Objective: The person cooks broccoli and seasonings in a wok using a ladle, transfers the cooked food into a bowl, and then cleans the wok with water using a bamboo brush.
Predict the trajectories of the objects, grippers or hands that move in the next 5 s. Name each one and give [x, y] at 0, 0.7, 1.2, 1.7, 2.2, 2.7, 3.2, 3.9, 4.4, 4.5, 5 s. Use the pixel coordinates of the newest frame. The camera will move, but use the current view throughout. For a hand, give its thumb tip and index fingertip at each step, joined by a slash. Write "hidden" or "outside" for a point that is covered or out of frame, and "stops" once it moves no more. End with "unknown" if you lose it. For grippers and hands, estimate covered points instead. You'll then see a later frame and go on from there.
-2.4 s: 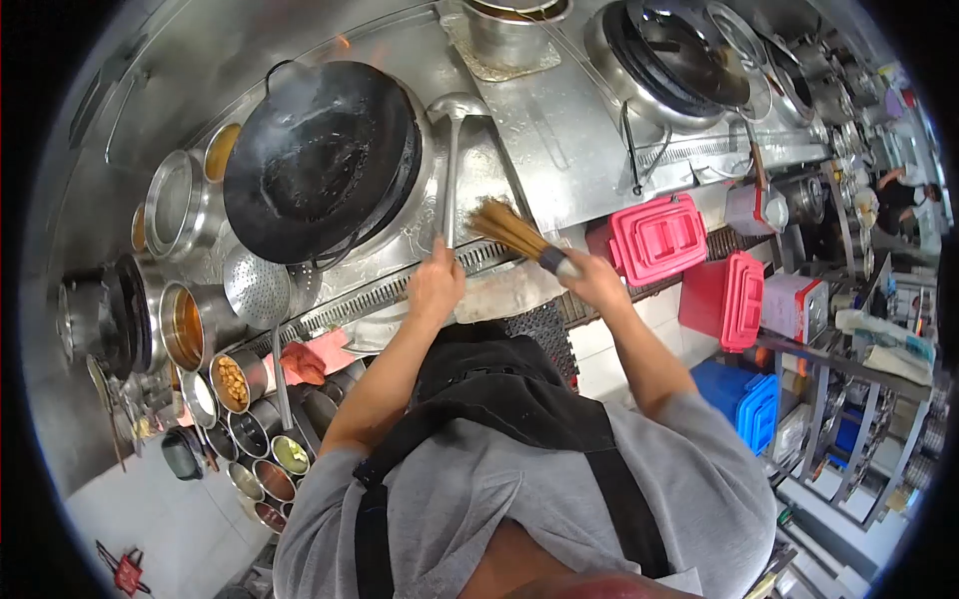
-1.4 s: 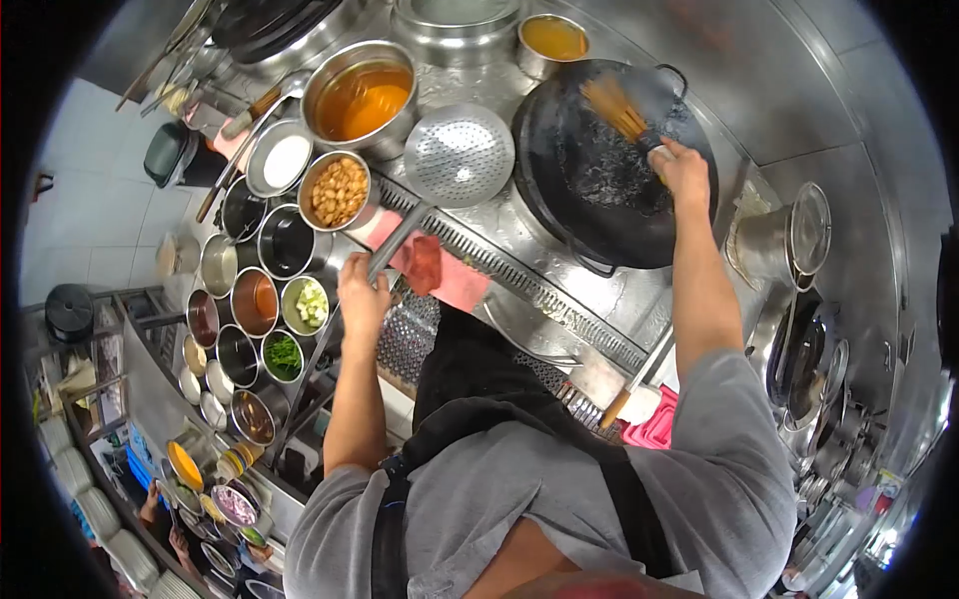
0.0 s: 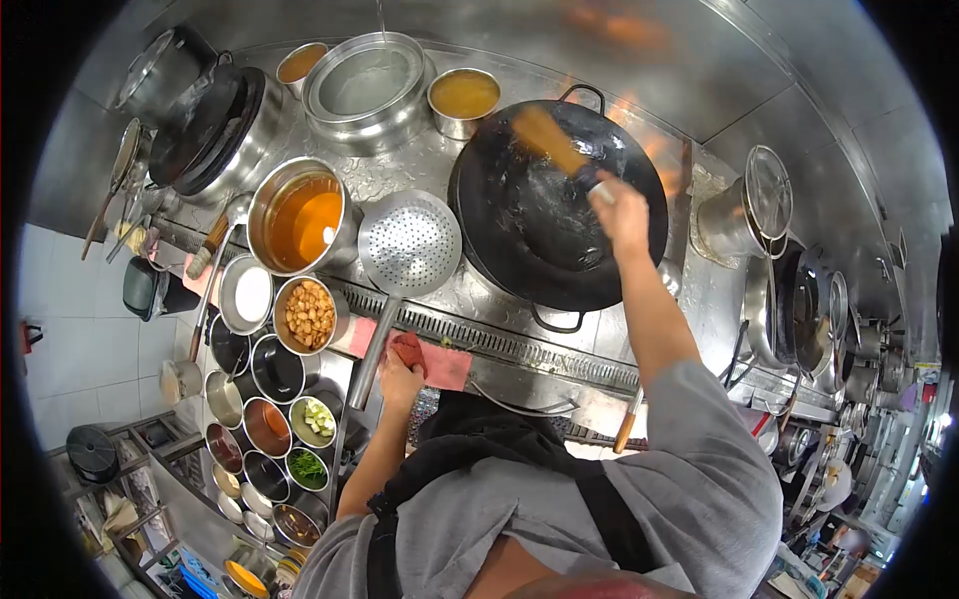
black wok: [560, 204] [560, 204] [560, 204] [561, 198] [561, 193] [562, 193] [563, 196] [535, 217] [597, 234] [606, 248] [556, 232]
bamboo wok brush: [566, 154] [582, 162] [690, 232] [668, 284] [642, 281] [559, 232] [529, 218] [630, 325] [590, 335] [589, 338] [672, 297]
red cloth: [408, 352] [407, 349] [461, 354] [537, 312] [472, 261] [475, 259] [474, 262] [449, 313] [514, 355] [520, 382] [465, 322]
left hand: [415, 366]/[389, 347] [416, 360]/[393, 343] [466, 353]/[473, 334] [552, 310]/[551, 298] [484, 266]/[487, 255] [481, 267]/[484, 253] [480, 269]/[484, 257] [456, 318]/[459, 297] [519, 371]/[519, 326] [528, 394]/[523, 358] [482, 333]/[474, 306]
right hand: [595, 195]/[603, 175] [610, 196]/[620, 175] [730, 269]/[732, 251] [704, 336]/[710, 315] [692, 316]/[692, 291] [613, 258]/[606, 232] [583, 252]/[583, 224] [677, 382]/[683, 356] [640, 393]/[640, 364] [639, 394]/[638, 366] [688, 354]/[696, 336]

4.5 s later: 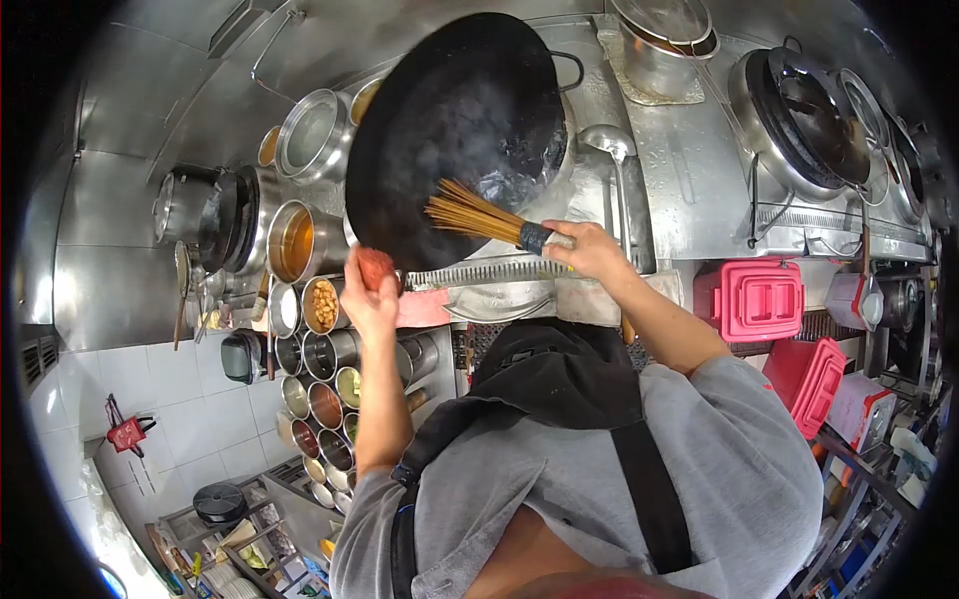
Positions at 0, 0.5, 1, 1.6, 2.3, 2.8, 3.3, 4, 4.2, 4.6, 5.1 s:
black wok: [456, 142] [432, 155] [457, 130] stops
bamboo wok brush: [498, 223] [598, 152] [499, 7] [494, 38] [486, 42] [553, 18] [588, 248] [583, 257] [583, 257] [583, 257] hidden
long steel ladle with wooden handle: [623, 225] [623, 225] [623, 225] [623, 225] [623, 225] [623, 225] [623, 225] [637, 220] [615, 211] [369, 87] [255, 88]
red cloth: [375, 267] [357, 247] [445, 226] [447, 225] [408, 296] [409, 309] stops
left hand: [382, 274]/[356, 245] [365, 249]/[354, 233] [444, 216]/[441, 210] [440, 212]/[440, 209] [415, 294]/[393, 280] [415, 310]/[386, 302] [457, 419]/[447, 412] [433, 380]/[426, 369] [441, 448]/[435, 445] [452, 441]/[449, 440] [428, 454]/[429, 455]
right hand: [548, 251]/[546, 225] [628, 196]/[636, 175] [476, 47]/[501, 28] [500, 57]/[503, 40] [497, 72]/[499, 49] [565, 54]/[567, 35] [590, 301]/[608, 269] [635, 279]/[643, 273] [608, 281]/[609, 283] [381, 169]/[385, 152] [260, 124]/[263, 124]

